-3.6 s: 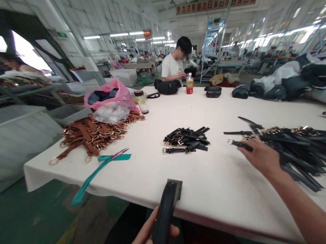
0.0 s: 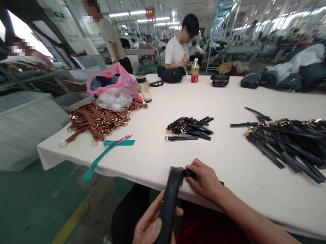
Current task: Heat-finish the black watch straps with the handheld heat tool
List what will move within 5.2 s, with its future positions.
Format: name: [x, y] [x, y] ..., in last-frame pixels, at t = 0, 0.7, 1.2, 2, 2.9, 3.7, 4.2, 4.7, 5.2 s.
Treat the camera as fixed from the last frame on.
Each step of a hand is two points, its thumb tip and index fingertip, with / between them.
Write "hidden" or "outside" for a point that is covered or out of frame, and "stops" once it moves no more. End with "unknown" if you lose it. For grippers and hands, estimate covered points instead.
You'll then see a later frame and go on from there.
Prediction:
black handheld heat tool: hidden [169, 202] [167, 201] hidden [164, 204] [162, 207] [167, 203] stops
right hand: [189, 177]/[187, 174] [195, 178]/[194, 177] [195, 178]/[192, 176] [194, 178]/[188, 173] [189, 172]/[190, 175] [186, 162]/[188, 164] [187, 160]/[188, 166] [188, 174]/[188, 174] [189, 175]/[189, 176]

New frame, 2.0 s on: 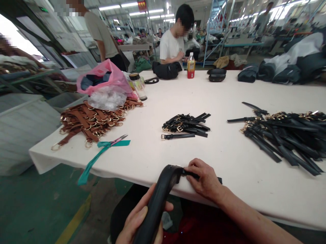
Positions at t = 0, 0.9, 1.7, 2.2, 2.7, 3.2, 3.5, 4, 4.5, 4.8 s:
black handheld heat tool: hidden [159, 206] [158, 209] [163, 205] [163, 204] [163, 205] [166, 200] [162, 211] [165, 209] [163, 206]
right hand: [191, 177]/[185, 172] [186, 170]/[187, 174] [183, 160]/[185, 162] [184, 159]/[186, 164] [185, 172]/[185, 173] [186, 174]/[186, 175] [187, 174]/[186, 176] [187, 174]/[187, 176] [187, 173]/[187, 175] [190, 175]/[188, 171]

